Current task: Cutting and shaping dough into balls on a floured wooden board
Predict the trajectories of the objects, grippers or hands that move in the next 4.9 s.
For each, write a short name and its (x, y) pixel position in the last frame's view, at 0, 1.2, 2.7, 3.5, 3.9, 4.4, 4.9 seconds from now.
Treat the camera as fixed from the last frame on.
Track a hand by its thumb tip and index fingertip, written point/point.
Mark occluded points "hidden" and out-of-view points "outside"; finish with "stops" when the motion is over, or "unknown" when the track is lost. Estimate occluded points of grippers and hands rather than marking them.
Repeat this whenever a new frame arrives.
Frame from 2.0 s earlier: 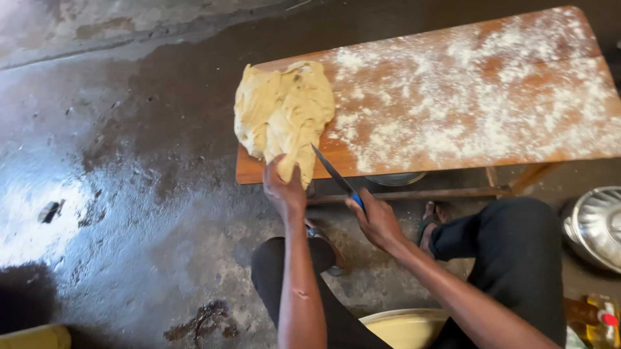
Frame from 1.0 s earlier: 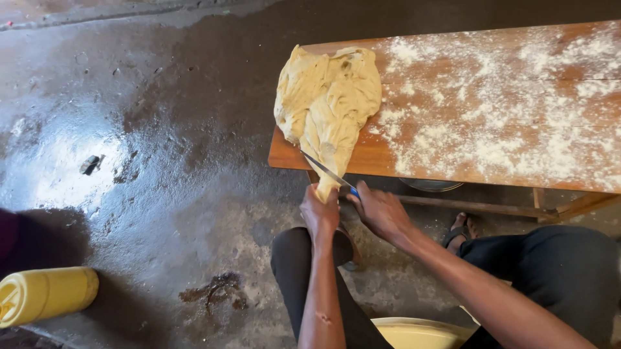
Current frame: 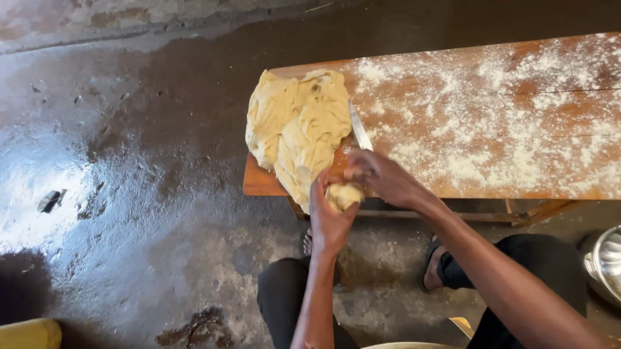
small dough ball: (344, 196) (448, 112) (433, 111) (430, 112) (435, 113) (426, 112) (431, 114)
left hand: (358, 207)/(329, 168) (439, 118)/(447, 83) (418, 123)/(419, 100) (422, 121)/(416, 100) (432, 119)/(420, 101) (419, 117)/(415, 101) (412, 119)/(419, 96)
right hand: (347, 177)/(346, 162) (428, 131)/(439, 108) (432, 125)/(445, 112) (436, 125)/(438, 119) (437, 128)/(442, 114) (435, 125)/(439, 118) (437, 131)/(443, 122)

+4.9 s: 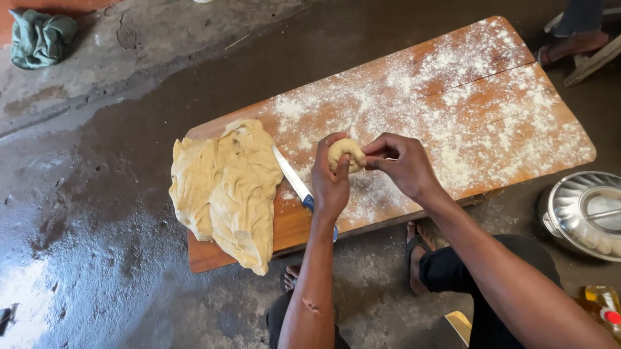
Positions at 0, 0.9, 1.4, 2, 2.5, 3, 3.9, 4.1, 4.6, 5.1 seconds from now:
knife with blue handle: (301, 191) (301, 191) (301, 191) (301, 191) (301, 191) (301, 191) (252, 259) (265, 259) (314, 189) (329, 186)
small dough ball: (345, 154) (355, 143) (342, 149) (465, 144) (575, 150) stops
small dough ball: hidden hidden hidden hidden hidden hidden (261, 266) (266, 267) (273, 252) (306, 170)
left hand: (335, 155)/(334, 131) (353, 150)/(342, 126) (325, 143)/(327, 128) (353, 157)/(365, 134) (284, 209)/(297, 189) (237, 267)/(231, 265) (264, 262)/(254, 258) (264, 268)/(255, 264) (280, 258)/(265, 246) (314, 197)/(302, 157)
right hand: (362, 162)/(365, 151) (360, 155)/(367, 135) (347, 171)/(363, 133) (455, 154)/(479, 129) (575, 150)/(596, 138) (384, 170)/(388, 156) (264, 264)/(262, 251) (274, 268)/(281, 258) (310, 201)/(316, 172) (314, 176)/(307, 155)

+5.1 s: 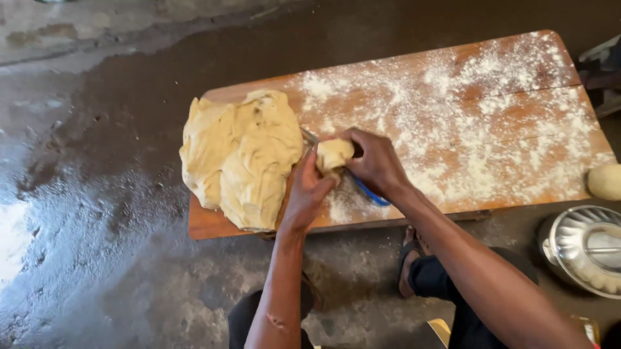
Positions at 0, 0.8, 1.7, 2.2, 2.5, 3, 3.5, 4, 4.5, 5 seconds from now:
small dough ball: (334, 154) (353, 147) (343, 144) (337, 143) (362, 137) (358, 141) (359, 138) (359, 140) (366, 135) (381, 139)
left hand: (339, 184)/(331, 140) (362, 157)/(358, 137) (341, 150)/(334, 120) (340, 147)/(334, 128) (375, 152)/(358, 127) (368, 145)/(356, 127) (367, 145)/(356, 118) (366, 146)/(360, 122) (369, 138)/(367, 112) (394, 143)/(385, 118)
right hand: (339, 162)/(335, 139) (361, 151)/(360, 133) (352, 159)/(359, 131) (357, 153)/(353, 145) (370, 147)/(377, 129) (361, 148)/(371, 129) (364, 144)/(371, 126) (362, 148)/(368, 135) (369, 146)/(377, 131) (389, 146)/(392, 128)

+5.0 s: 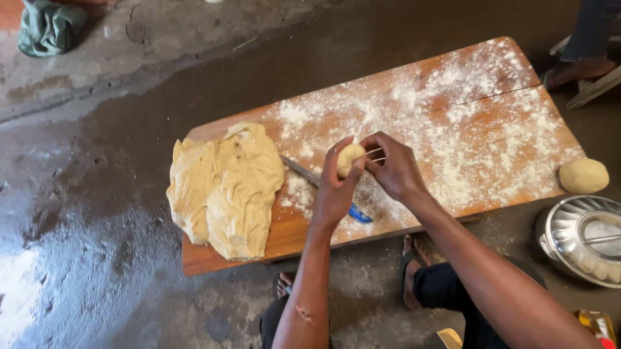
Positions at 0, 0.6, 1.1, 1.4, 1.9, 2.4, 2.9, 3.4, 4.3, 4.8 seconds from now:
knife with blue handle: (318, 181) (318, 181) (318, 181) (318, 181) (318, 181) (318, 181) (318, 181) (318, 181) (285, 205) (291, 274)
small dough ball: (350, 158) (336, 156) (321, 154) (341, 156) (365, 159) (530, 187) (540, 181) (539, 175) stops
left hand: (360, 162)/(350, 138) (333, 157)/(323, 137) (297, 147)/(311, 135) (324, 144)/(333, 134) (363, 162)/(359, 149) (530, 183)/(517, 168) (545, 199)/(544, 165) (527, 215)/(514, 166) (240, 218)/(223, 212) (245, 260)/(215, 249)
right hand: (360, 163)/(361, 145) (351, 163)/(355, 142) (338, 172)/(346, 140) (340, 172)/(351, 139) (362, 151)/(371, 125) (367, 156)/(365, 142) (384, 147)/(385, 136) (382, 134)/(382, 122) (308, 206)/(309, 193) (312, 268)/(325, 263)

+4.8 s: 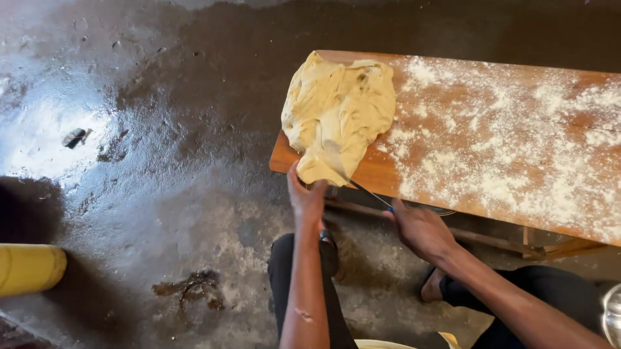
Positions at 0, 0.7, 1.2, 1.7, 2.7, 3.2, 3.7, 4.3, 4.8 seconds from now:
knife with blue handle: (386, 204) (347, 219) (426, 128) stops
small dough ball: (318, 172) (313, 187) (381, 150) (425, 141) (397, 113) (338, 113) (373, 109) (469, 129) (465, 124)
left hand: (326, 184)/(301, 165) (313, 190)/(304, 175) (387, 157)/(382, 114) (419, 155)/(416, 134) (397, 117)/(399, 91) (345, 108)/(339, 92) (382, 107)/(377, 92) (474, 139)/(480, 115) (473, 138)/(474, 107)
right hand: (389, 215)/(397, 218) (351, 226)/(361, 221) (384, 154)/(380, 129) (434, 145)/(441, 130) (408, 131)/(413, 110) (353, 134)/(358, 122) (420, 128)/(412, 117) (467, 138)/(480, 125) (466, 131)/(479, 121)

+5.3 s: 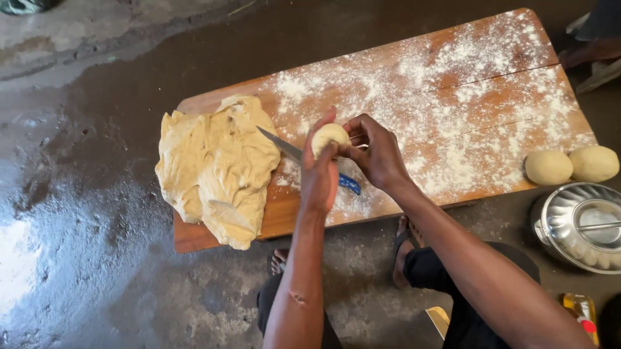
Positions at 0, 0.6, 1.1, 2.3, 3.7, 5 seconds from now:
small dough ball: (330, 139) (337, 134) (332, 139) (328, 146) (289, 147) (509, 173)
left hand: (335, 145)/(331, 119) (350, 141)/(335, 118) (334, 145)/(333, 125) (329, 144)/(318, 135) (258, 138)/(280, 123) (517, 186)/(504, 149)
right hand: (335, 148)/(343, 132) (340, 140)/(348, 124) (335, 149)/(340, 128) (333, 151)/(340, 132) (292, 167)/(297, 145) (382, 126)/(379, 112)

